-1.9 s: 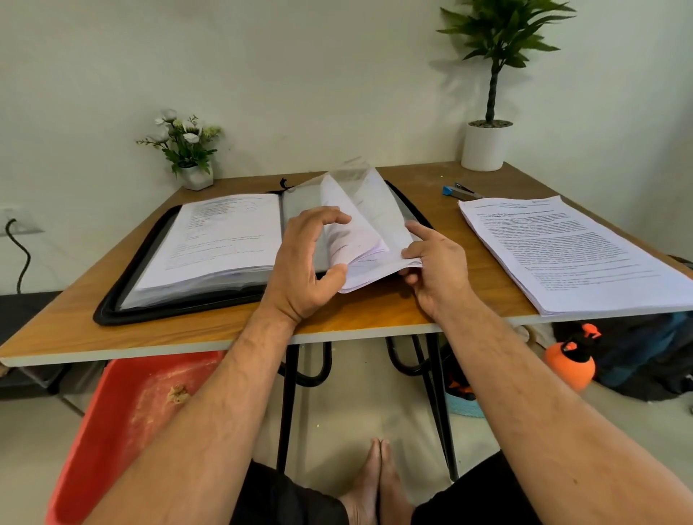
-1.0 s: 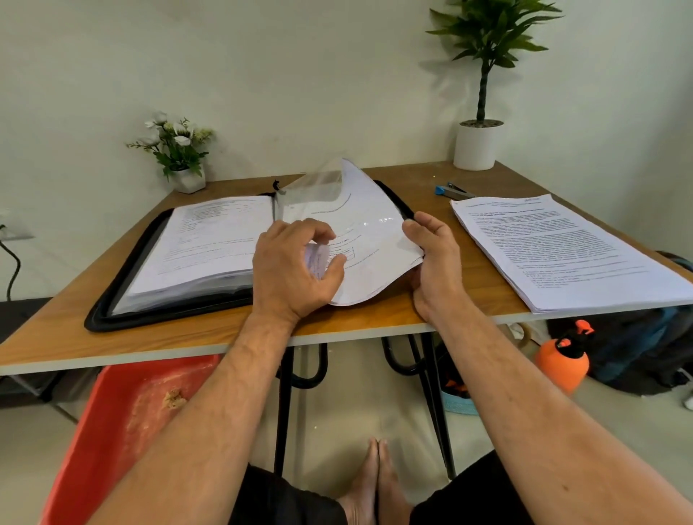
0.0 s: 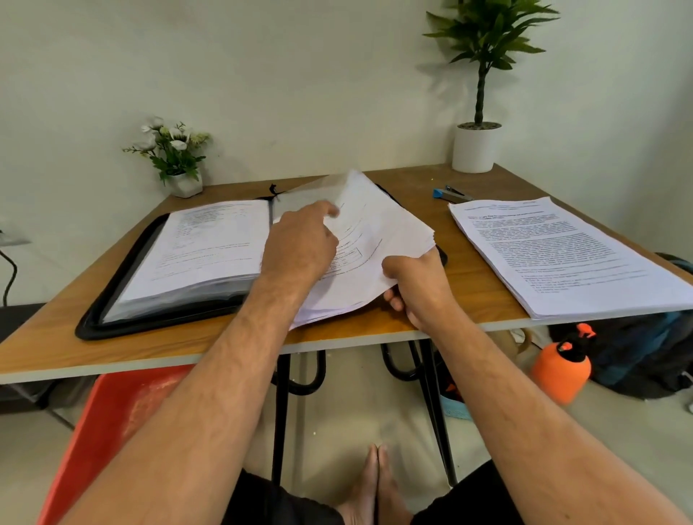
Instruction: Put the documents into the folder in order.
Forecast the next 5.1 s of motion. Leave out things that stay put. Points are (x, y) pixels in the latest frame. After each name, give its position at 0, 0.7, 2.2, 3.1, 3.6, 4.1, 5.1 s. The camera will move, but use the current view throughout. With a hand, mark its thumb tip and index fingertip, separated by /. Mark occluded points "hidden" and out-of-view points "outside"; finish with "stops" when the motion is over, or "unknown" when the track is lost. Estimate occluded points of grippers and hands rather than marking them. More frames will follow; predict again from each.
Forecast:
lightly printed white document: (363, 249) (344, 220) (332, 218) (331, 211) (221, 187) (208, 245) (208, 245)
densely printed white document: (554, 253) (554, 253) (554, 253) (554, 253) (554, 253) (554, 253) (539, 254)
left hand: (328, 234)/(336, 210) (338, 235)/(335, 225) (340, 243)/(341, 236) (357, 250)/(331, 226) (221, 233)/(205, 221) (280, 244)/(283, 224) (474, 247)/(462, 238)
right hand: (382, 269)/(390, 231) (349, 255)/(354, 262) (369, 232)/(371, 242) (367, 221)/(365, 224) (365, 226)/(363, 226) (364, 230)/(362, 231) (577, 236)/(600, 234)

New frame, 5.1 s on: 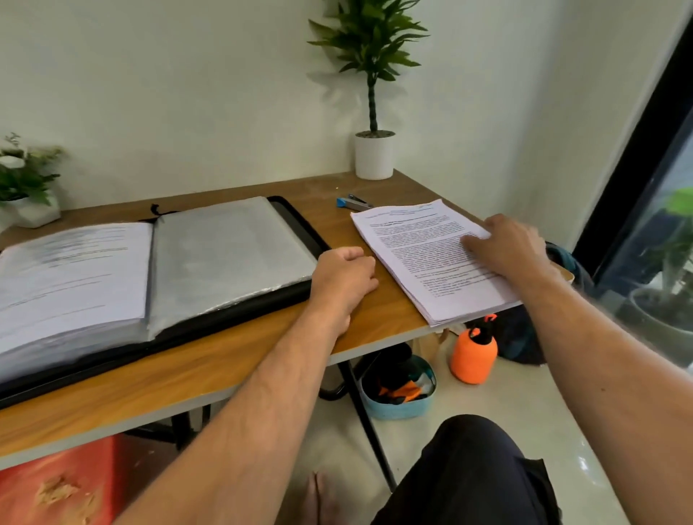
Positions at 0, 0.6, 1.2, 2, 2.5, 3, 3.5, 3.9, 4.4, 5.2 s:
dark zippered document folder: (149, 294) (149, 294) (149, 294) (149, 294) (149, 294) (140, 298) (139, 296) (139, 295) (142, 293) (135, 293)
densely printed white document: (433, 258) (436, 271) (407, 256) (265, 300) (283, 285) (295, 286) (295, 284) (290, 293) (289, 305) (269, 369)
left hand: (372, 258)/(362, 249) (383, 254)/(373, 251) (347, 250)/(346, 233) (264, 245)/(246, 226) (284, 253)/(253, 238) (238, 298)/(251, 268) (209, 272)/(203, 269) (219, 281)/(215, 268) (215, 292)/(247, 275) (203, 272)/(185, 219)
right hand: (464, 237)/(483, 232) (466, 244)/(489, 246) (438, 230)/(450, 238) (295, 273)/(290, 266) (297, 273)/(316, 227) (302, 271)/(301, 232) (320, 251)/(306, 230) (310, 254)/(307, 228) (304, 277)/(302, 237) (297, 333)/(265, 299)

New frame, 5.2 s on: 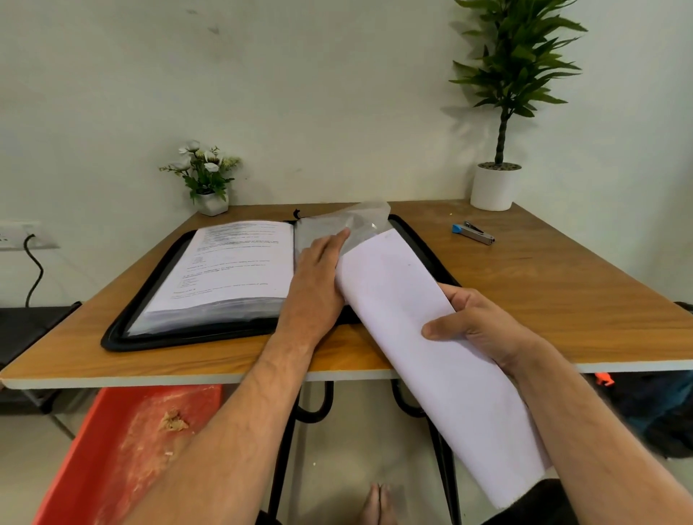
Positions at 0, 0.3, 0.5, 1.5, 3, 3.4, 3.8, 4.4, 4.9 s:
densely printed white document: (435, 357) (433, 351) (430, 356) (408, 336) (369, 298) (370, 277) (366, 264) (361, 257) (373, 267)
left hand: (346, 271)/(342, 226) (350, 264)/(327, 251) (346, 265)/(339, 268) (367, 273)/(368, 272) (349, 263)/(350, 264) (350, 263)/(351, 261) (351, 263)/(349, 261) (348, 259)/(346, 256) (337, 282)/(340, 244)
right hand: (427, 339)/(399, 303) (437, 352)/(406, 331) (434, 355)/(404, 334) (391, 301)/(391, 301) (369, 294)/(376, 306) (372, 281)/(374, 284) (389, 275)/(404, 261) (377, 285)/(389, 269) (417, 278)/(416, 264)

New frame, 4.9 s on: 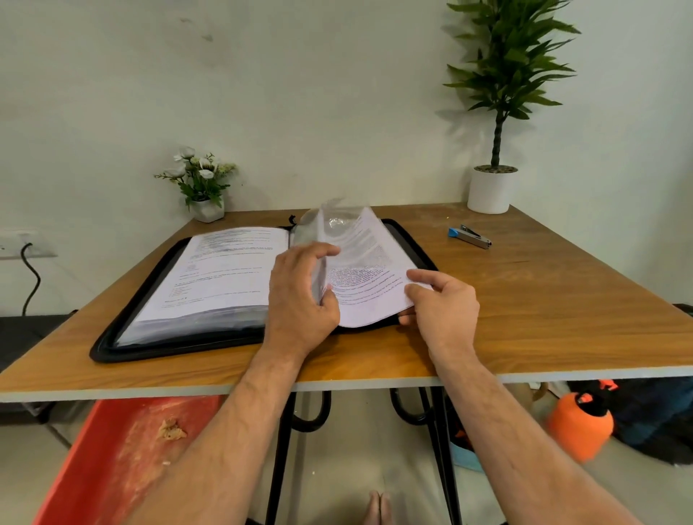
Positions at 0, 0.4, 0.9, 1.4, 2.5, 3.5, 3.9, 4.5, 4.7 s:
dark zippered document folder: (281, 285) (281, 285) (281, 285) (284, 286) (283, 285) (296, 282) stops
lightly printed white document: (220, 271) (220, 271) (220, 271) (220, 271) (220, 271) (231, 269) (217, 288) hidden hidden
densely printed white document: (366, 273) (358, 270) (360, 277) (356, 259) (348, 254) (344, 258) (344, 258) hidden hidden
left hand: (328, 289)/(331, 250) (344, 300)/(333, 285) (363, 281)/(370, 274) (368, 269)/(367, 258) (372, 274)/(374, 269) (210, 295)/(147, 297) (187, 252)/(168, 245) (242, 303)/(178, 302) (232, 295)/(162, 290)
right hand: (410, 284)/(410, 270) (405, 280)/(416, 257) (405, 287)/(426, 269) (390, 289)/(425, 258) (391, 273)/(390, 283) (361, 295)/(362, 277) (370, 280)/(380, 281) (396, 281)/(413, 252) (389, 292)/(387, 269)

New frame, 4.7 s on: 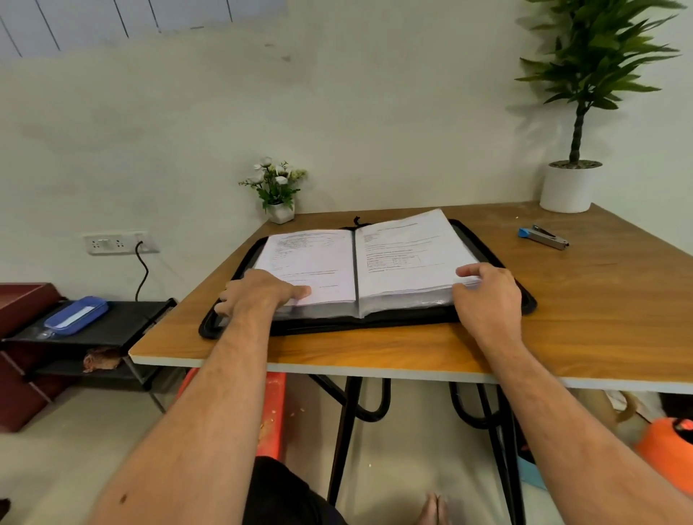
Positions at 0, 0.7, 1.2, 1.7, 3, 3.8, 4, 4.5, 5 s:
dark zippered document folder: (363, 277) (363, 277) (360, 278) (360, 278) (363, 269) (443, 256) (443, 266) (442, 268) (436, 277)
left hand: (308, 288)/(250, 282) (268, 256)/(262, 257) (313, 290)/(274, 282) (265, 247)/(263, 242) (241, 255)/(206, 234) (491, 260)/(455, 266) (412, 269)/(379, 261) (384, 265)/(364, 288) (394, 276)/(359, 309)
right hand: (456, 290)/(454, 268) (460, 301)/(446, 274) (447, 258)/(474, 242) (433, 277)/(442, 268) (417, 292)/(417, 288) (438, 305)/(436, 309) (439, 318)/(441, 329) (373, 331)/(383, 341) (542, 313)/(538, 325)

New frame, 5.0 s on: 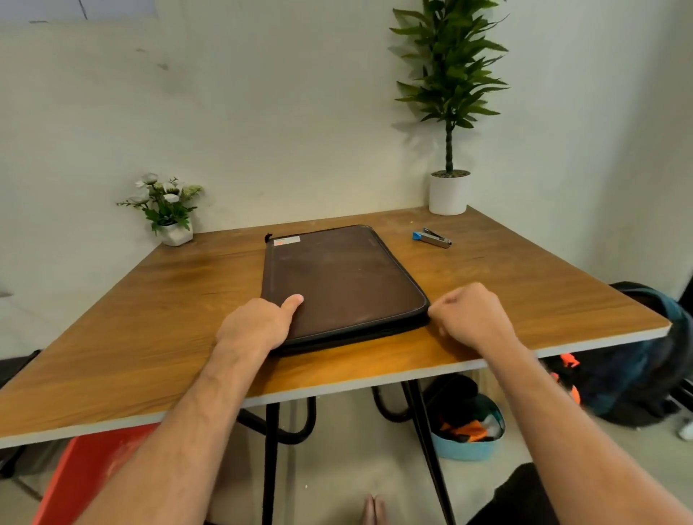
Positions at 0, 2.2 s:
dark zippered document folder: (341, 287) (340, 305)
left hand: (299, 291)/(267, 329) (338, 278)/(311, 262)
right hand: (432, 309)/(429, 320) (297, 237)/(295, 234)

